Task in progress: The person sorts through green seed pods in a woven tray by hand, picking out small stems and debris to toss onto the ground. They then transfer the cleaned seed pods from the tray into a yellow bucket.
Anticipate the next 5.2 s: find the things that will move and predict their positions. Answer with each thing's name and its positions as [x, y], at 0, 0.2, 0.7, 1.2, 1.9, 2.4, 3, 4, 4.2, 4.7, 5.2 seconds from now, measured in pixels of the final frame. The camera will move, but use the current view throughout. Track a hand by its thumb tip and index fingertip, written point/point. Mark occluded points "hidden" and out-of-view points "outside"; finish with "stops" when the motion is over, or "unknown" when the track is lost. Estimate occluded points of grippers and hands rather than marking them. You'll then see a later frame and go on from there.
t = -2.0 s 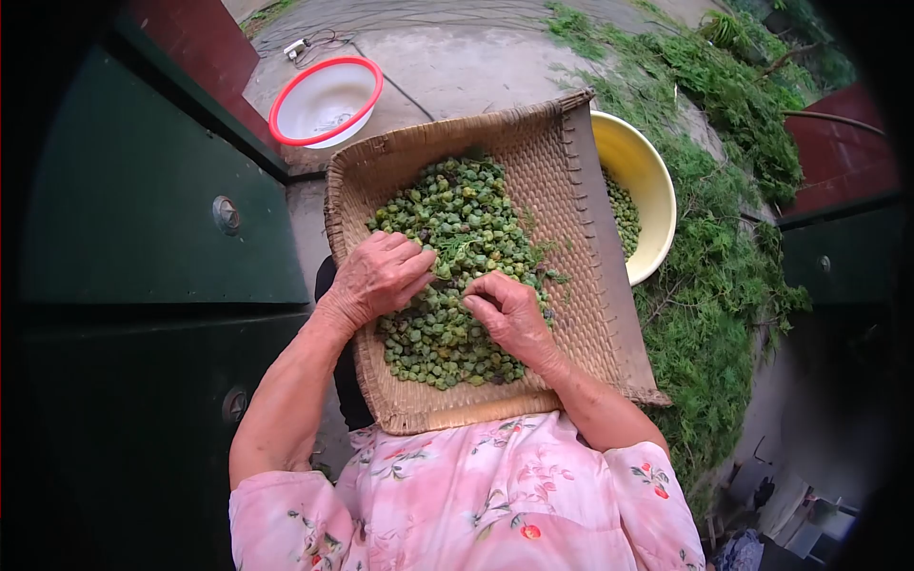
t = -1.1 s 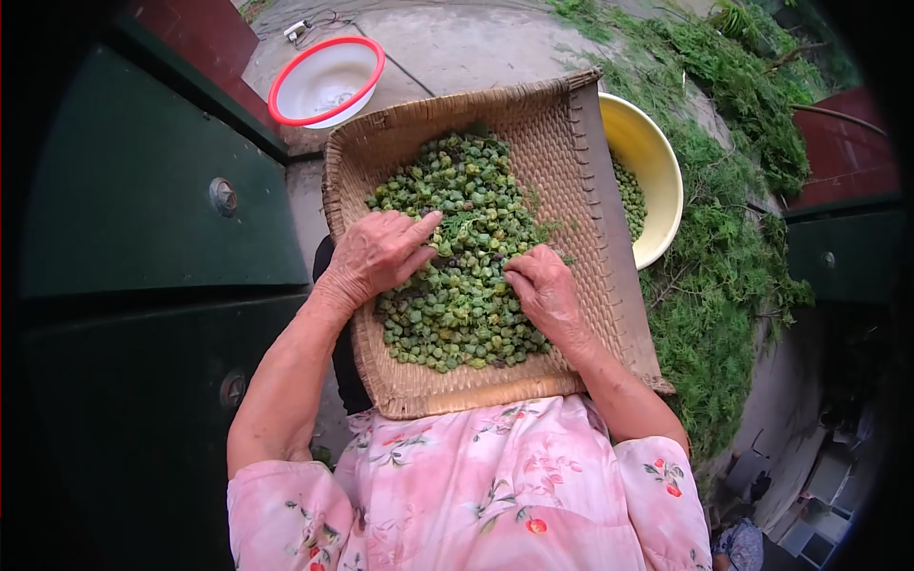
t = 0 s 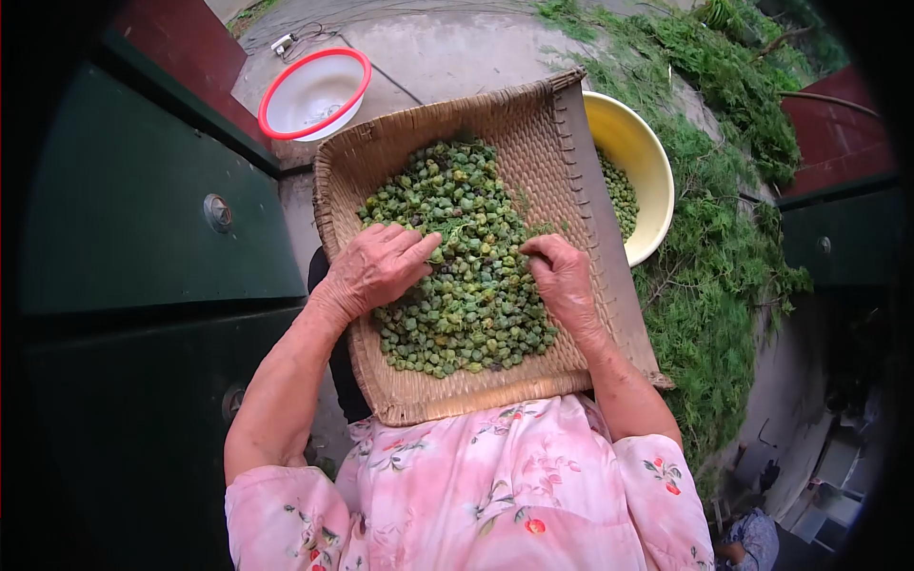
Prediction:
left hand: [423, 269]/[435, 240] [422, 263]/[433, 229] [418, 261]/[428, 227] [426, 268]/[427, 231] [422, 271]/[433, 239] [421, 265]/[432, 230] [364, 210]/[357, 170] [331, 204]/[314, 189] stops
right hand: [529, 254]/[526, 246] [542, 285]/[547, 265] [520, 288]/[522, 271] [511, 254]/[506, 256] [493, 266]/[491, 263] [528, 300]/[534, 274] [509, 268]/[507, 248] [566, 259]/[563, 249] [555, 267]/[553, 250] [572, 252]/[569, 241] [570, 246]/[571, 237]

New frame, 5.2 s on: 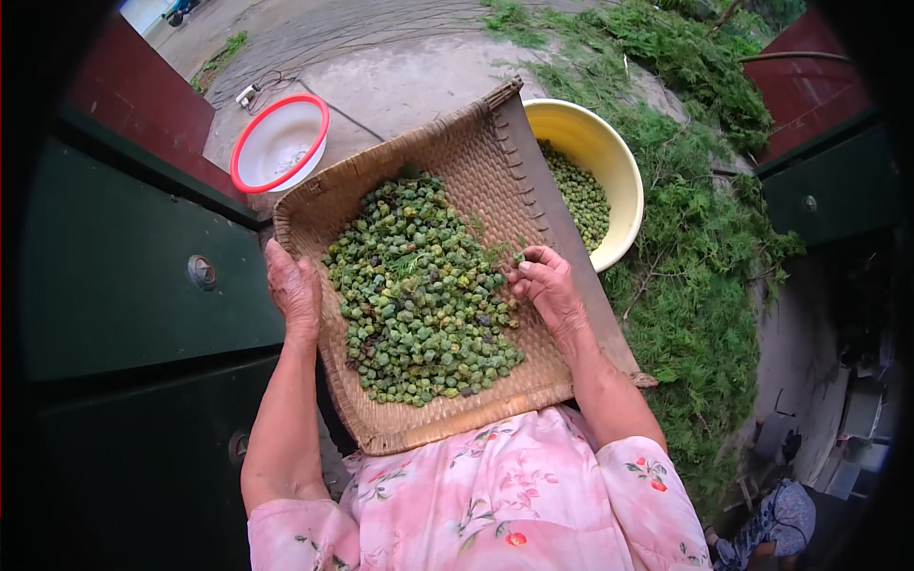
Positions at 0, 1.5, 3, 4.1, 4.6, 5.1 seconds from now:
left hand: [298, 260]/[282, 247] [300, 260]/[279, 244] [303, 258]/[278, 241] [304, 258]/[279, 245] [311, 250]/[281, 221] [462, 303]/[464, 279]
right hand: [524, 263]/[525, 253] [535, 265]/[532, 261] [619, 205]/[615, 194] [518, 289]/[514, 272] [516, 294]/[518, 284] [515, 299]/[514, 290]

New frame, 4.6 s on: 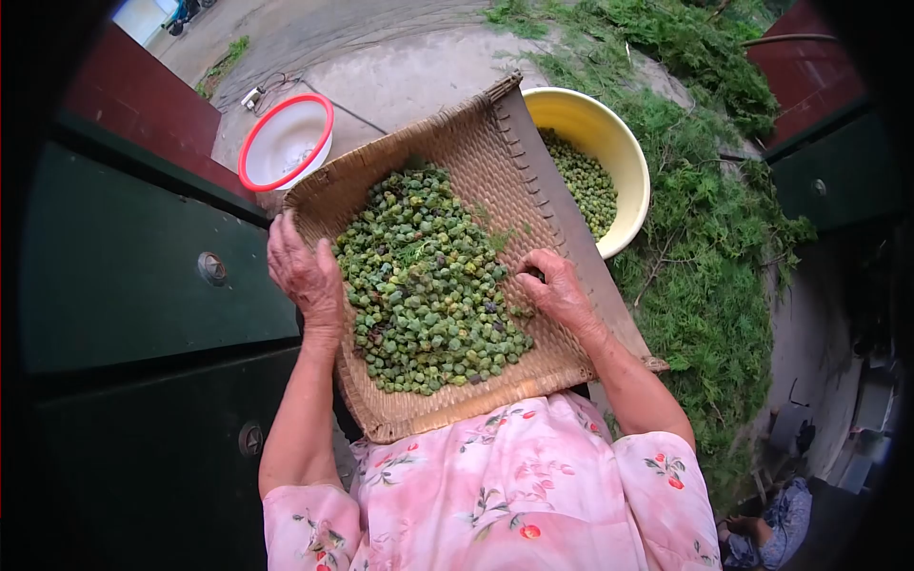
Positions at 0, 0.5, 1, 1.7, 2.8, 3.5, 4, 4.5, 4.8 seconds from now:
left hand: [317, 241]/[287, 213] [467, 288]/[468, 264] [471, 300]/[475, 275] [471, 300]/[477, 276] [464, 292]/[471, 274] stops
right hand: [522, 279]/[523, 269] [521, 284]/[520, 275] [507, 289]/[511, 276] [518, 294]/[518, 288] [511, 268]/[512, 268] [532, 254]/[521, 245] [528, 253]/[516, 247] [507, 283]/[505, 267] [528, 261]/[526, 255]

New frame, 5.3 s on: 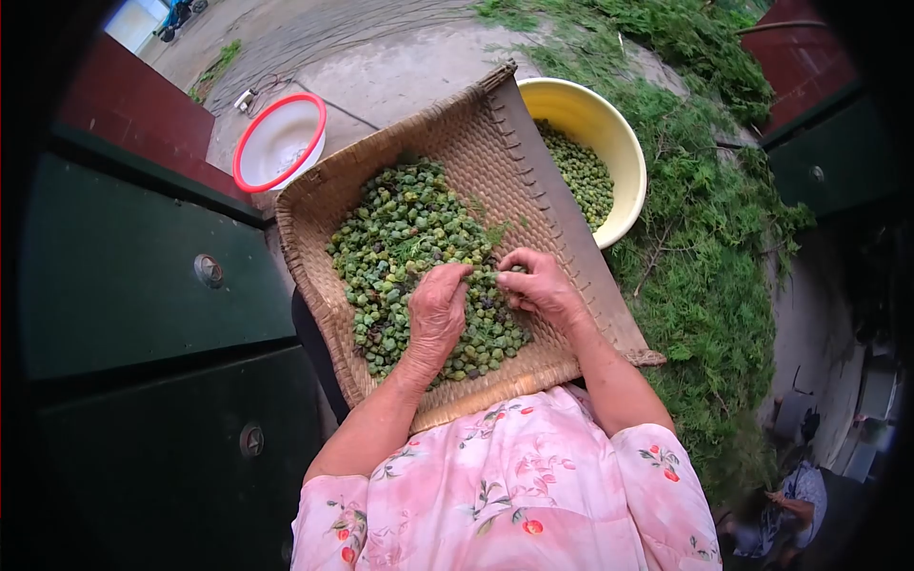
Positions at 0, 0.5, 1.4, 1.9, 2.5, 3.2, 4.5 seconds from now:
right hand: [500, 276]/[501, 271] [494, 279]/[495, 264] [655, 149]/[629, 151] [530, 251]/[520, 242] [499, 269]/[500, 251] [502, 266]/[505, 256] [503, 262]/[505, 255]

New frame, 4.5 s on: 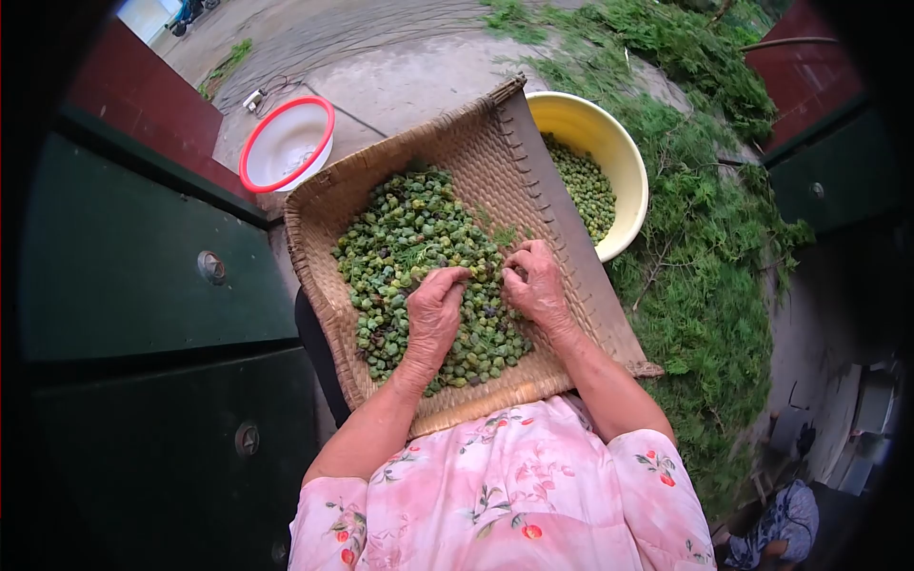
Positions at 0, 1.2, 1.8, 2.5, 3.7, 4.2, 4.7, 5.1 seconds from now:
left hand: [459, 284]/[465, 272] [479, 291]/[473, 274] [477, 296]/[472, 276] [462, 280]/[461, 255] [316, 258]/[278, 230] [317, 255]/[296, 238] [321, 252]/[306, 249] [319, 254]/[304, 250]
right hand: [507, 271]/[509, 265] [509, 321]/[506, 316] [514, 284]/[511, 267] [542, 239]/[517, 252] [575, 195]/[565, 197] [520, 245]/[514, 239] [504, 259]/[505, 251] [505, 267]/[509, 258]

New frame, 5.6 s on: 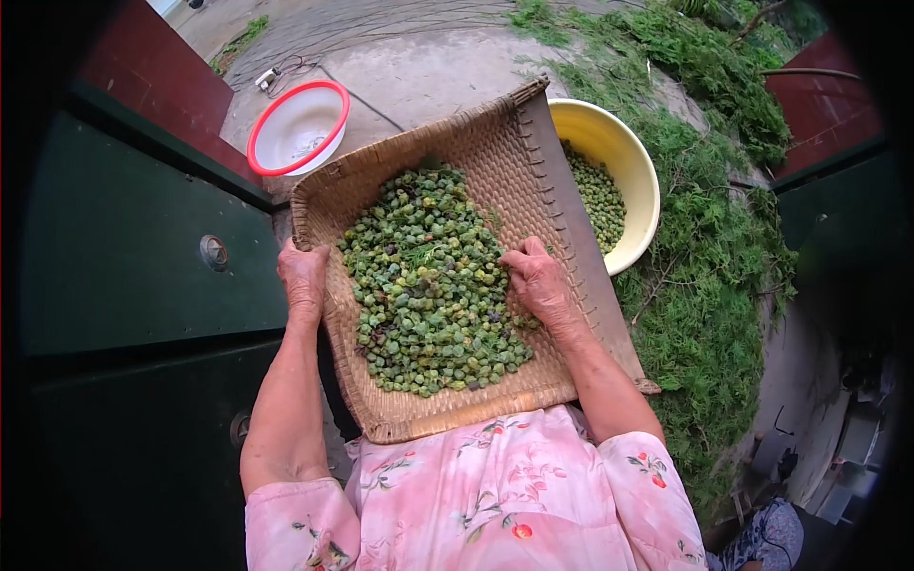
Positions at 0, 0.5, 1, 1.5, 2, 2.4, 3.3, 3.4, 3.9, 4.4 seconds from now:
right hand: [513, 270]/[509, 259] [569, 224]/[566, 215] [509, 262]/[510, 254] [532, 267]/[532, 264] [544, 269]/[545, 266] [553, 291]/[557, 281] [528, 240]/[532, 228] [574, 211]/[568, 209] [537, 318]/[529, 306] [535, 320]/[531, 305]

